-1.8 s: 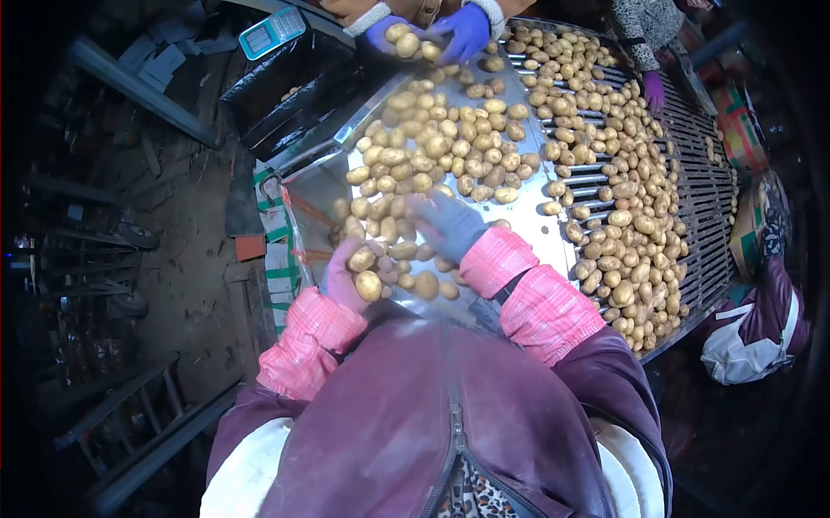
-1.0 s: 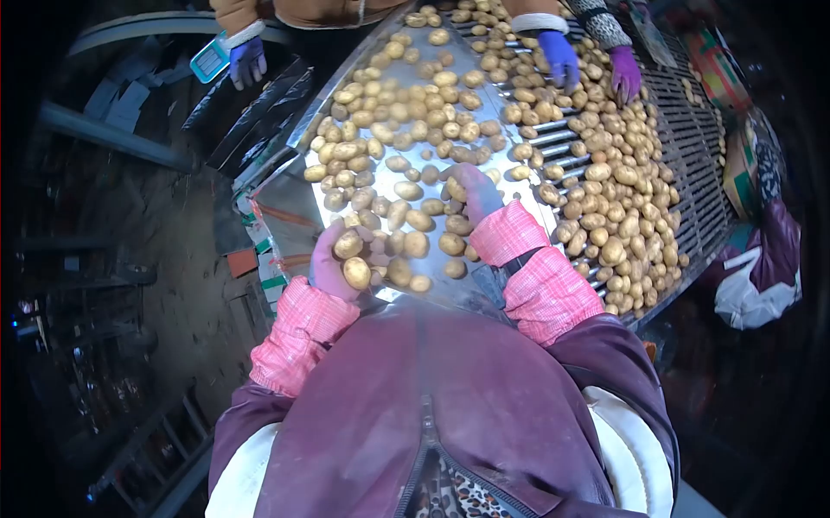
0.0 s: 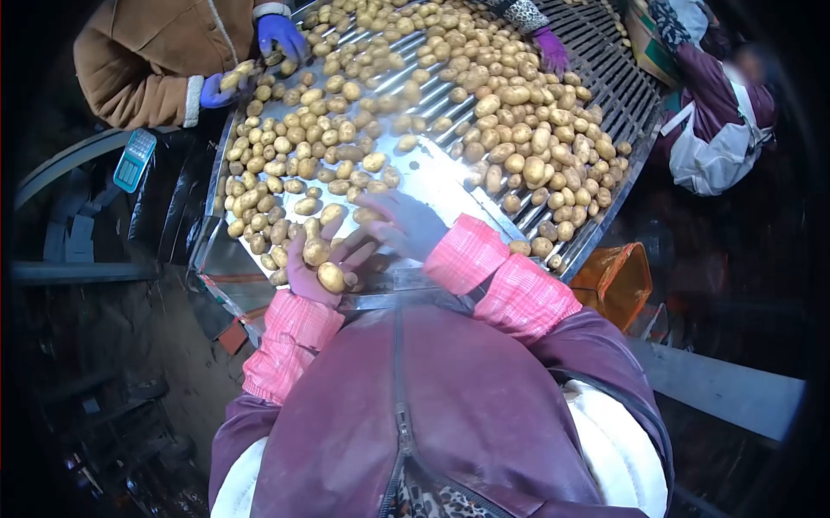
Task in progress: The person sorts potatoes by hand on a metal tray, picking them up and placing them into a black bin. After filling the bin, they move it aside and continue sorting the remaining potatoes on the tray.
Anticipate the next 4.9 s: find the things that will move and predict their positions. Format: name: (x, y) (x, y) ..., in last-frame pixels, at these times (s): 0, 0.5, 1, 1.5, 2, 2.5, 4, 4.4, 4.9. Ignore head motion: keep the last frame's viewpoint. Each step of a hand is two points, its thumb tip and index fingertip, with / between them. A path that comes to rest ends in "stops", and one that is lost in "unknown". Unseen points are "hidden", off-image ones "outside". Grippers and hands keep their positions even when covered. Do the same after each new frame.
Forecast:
handful of potatoes: (324, 264) (346, 258) (344, 256) (350, 260) (363, 257) (344, 256) (308, 286) (346, 305) (355, 328)
left hand: (299, 229)/(340, 220) (325, 218)/(359, 232) (325, 217)/(356, 231) (339, 222)/(370, 234) (360, 229)/(391, 222) (336, 222)/(370, 214) (290, 253)/(328, 244) (332, 271)/(369, 261) (342, 296)/(380, 283)
right hand: (377, 222)/(371, 200) (460, 197)/(461, 185) (501, 133)/(506, 125) (492, 173)/(495, 158) (459, 250)/(463, 234) (455, 195)/(464, 170) (436, 245)/(436, 239) (461, 259)/(456, 250) (429, 254)/(422, 232)

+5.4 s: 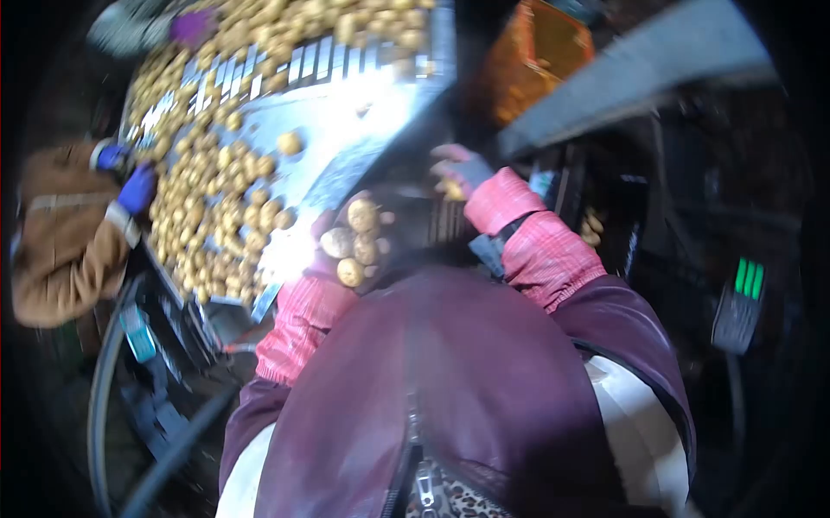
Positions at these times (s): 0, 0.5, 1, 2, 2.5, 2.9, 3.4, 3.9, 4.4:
handful of potatoes: (354, 242) (475, 232) (560, 253) hidden hidden hidden hidden hidden hidden
oblong yellow potato: (453, 190) (533, 250) (591, 291) hidden hidden hidden hidden hidden hidden
round yellow potato: hidden hidden hidden (578, 224) (532, 207) (540, 206) (575, 224) (522, 213) hidden
left hand: (325, 210)/(366, 191) (463, 183)/(505, 198) (570, 239)/(576, 228) (582, 235)/(586, 206) (541, 234)/(547, 188) (546, 217)/(548, 184) (428, 163)/(431, 144) (391, 203)/(391, 189) (314, 197)/(279, 172)
right hand: (438, 168)/(433, 153) (527, 222)/(508, 209) (600, 269)/(586, 256) (586, 234)/(577, 220) (544, 209)/(533, 198) (546, 192)/(516, 190) (590, 192)/(563, 197) (527, 191)/(514, 198) (413, 143)/(406, 121)

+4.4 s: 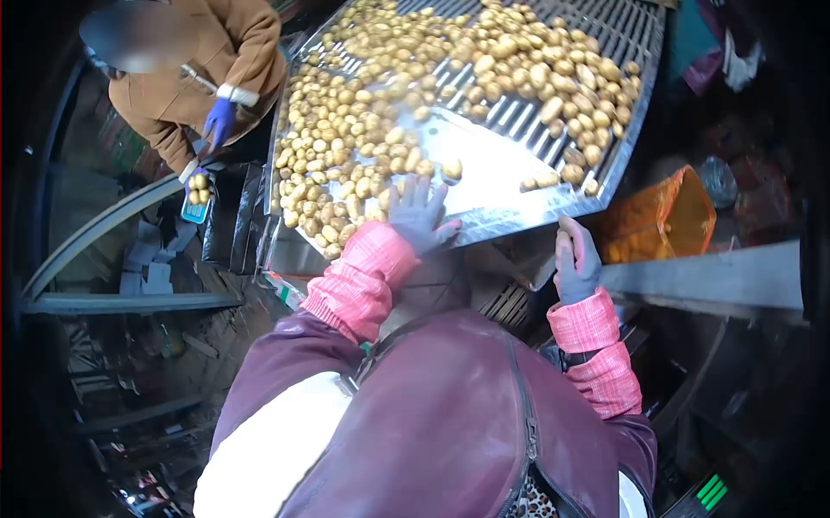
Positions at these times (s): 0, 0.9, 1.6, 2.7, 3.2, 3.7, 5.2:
handful of potatoes: hidden hidden hidden (393, 218) (392, 202) (398, 197) (372, 161)
left hand: (453, 223)/(440, 184) (433, 208)/(436, 187) (423, 233)/(420, 221) (389, 187)/(414, 174) (378, 167)/(412, 169) (383, 161)/(422, 163) (370, 132)/(404, 128)
right hand: (556, 240)/(560, 220) (547, 146)/(579, 125) (529, 109)/(526, 92) (431, 177)/(427, 150) (527, 145)/(533, 133) (523, 169)/(522, 152) (470, 80)/(458, 69)

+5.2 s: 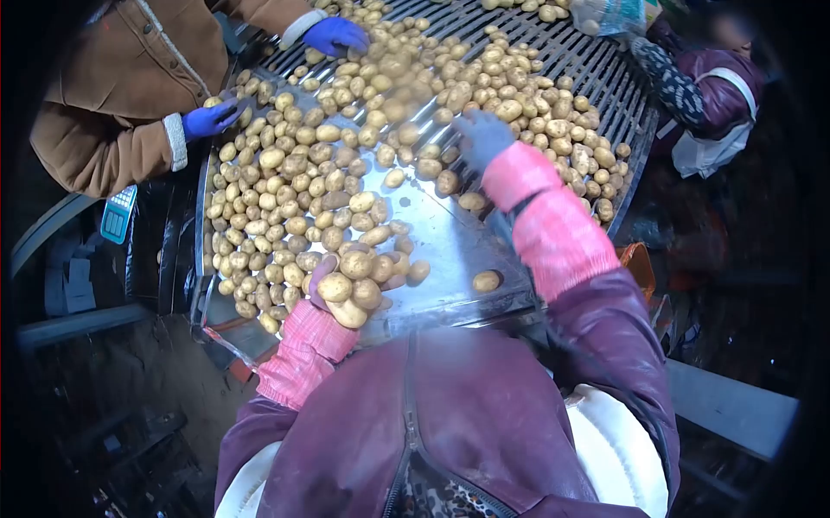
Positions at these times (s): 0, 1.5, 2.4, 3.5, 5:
handful of potatoes: (354, 285) (310, 319) (284, 338) (449, 376) hidden
left hand: (359, 256)/(390, 230) (272, 291)/(311, 270) (254, 310)/(286, 296) (457, 348)/(478, 359) (453, 381)/(453, 338)
right hand: (464, 148)/(451, 129) (485, 210)/(475, 197) (398, 287)/(378, 275) (477, 386)/(480, 359) (695, 497)/(726, 481)

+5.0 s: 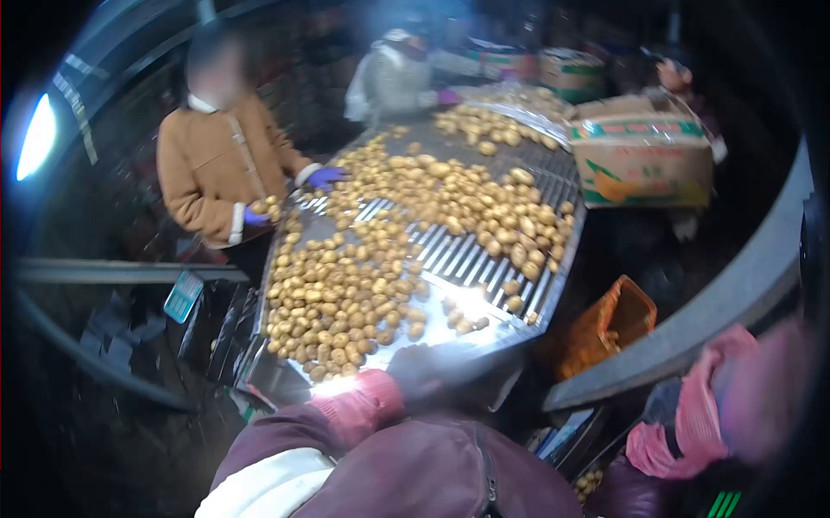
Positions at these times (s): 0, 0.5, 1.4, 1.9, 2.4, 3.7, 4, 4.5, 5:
left hand: (442, 388)/(439, 354) (433, 386)/(433, 353) (437, 391)/(435, 351) (436, 390)/(434, 356) (400, 277)/(388, 232) (241, 253)/(221, 218) (230, 250)/(209, 212) (349, 312)/(341, 289) (356, 351)/(349, 322)
right hand: (708, 326)/(729, 276) (679, 429)/(744, 357) unknown

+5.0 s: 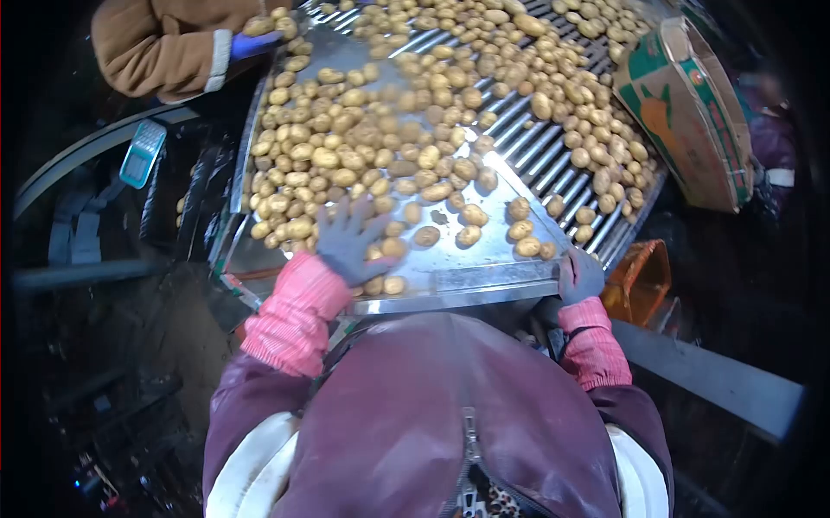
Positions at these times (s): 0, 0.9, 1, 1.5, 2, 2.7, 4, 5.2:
handful of potatoes: hidden hidden hidden hidden hidden hidden (445, 271) (436, 248)
left hand: (390, 260)/(386, 216) (400, 282)/(392, 243) (400, 281)/(393, 242) (403, 280)/(396, 240) (400, 279)/(394, 239) (398, 276)/(392, 239) (443, 229)/(462, 235) (409, 206)/(450, 216)
right hand: (566, 262)/(570, 252) (475, 228)/(469, 202) (535, 200)/(536, 178) (578, 161)/(587, 143) (628, 141)/(642, 134) (584, 169)/(594, 159) (559, 170)/(551, 154) (531, 192)/(530, 173)

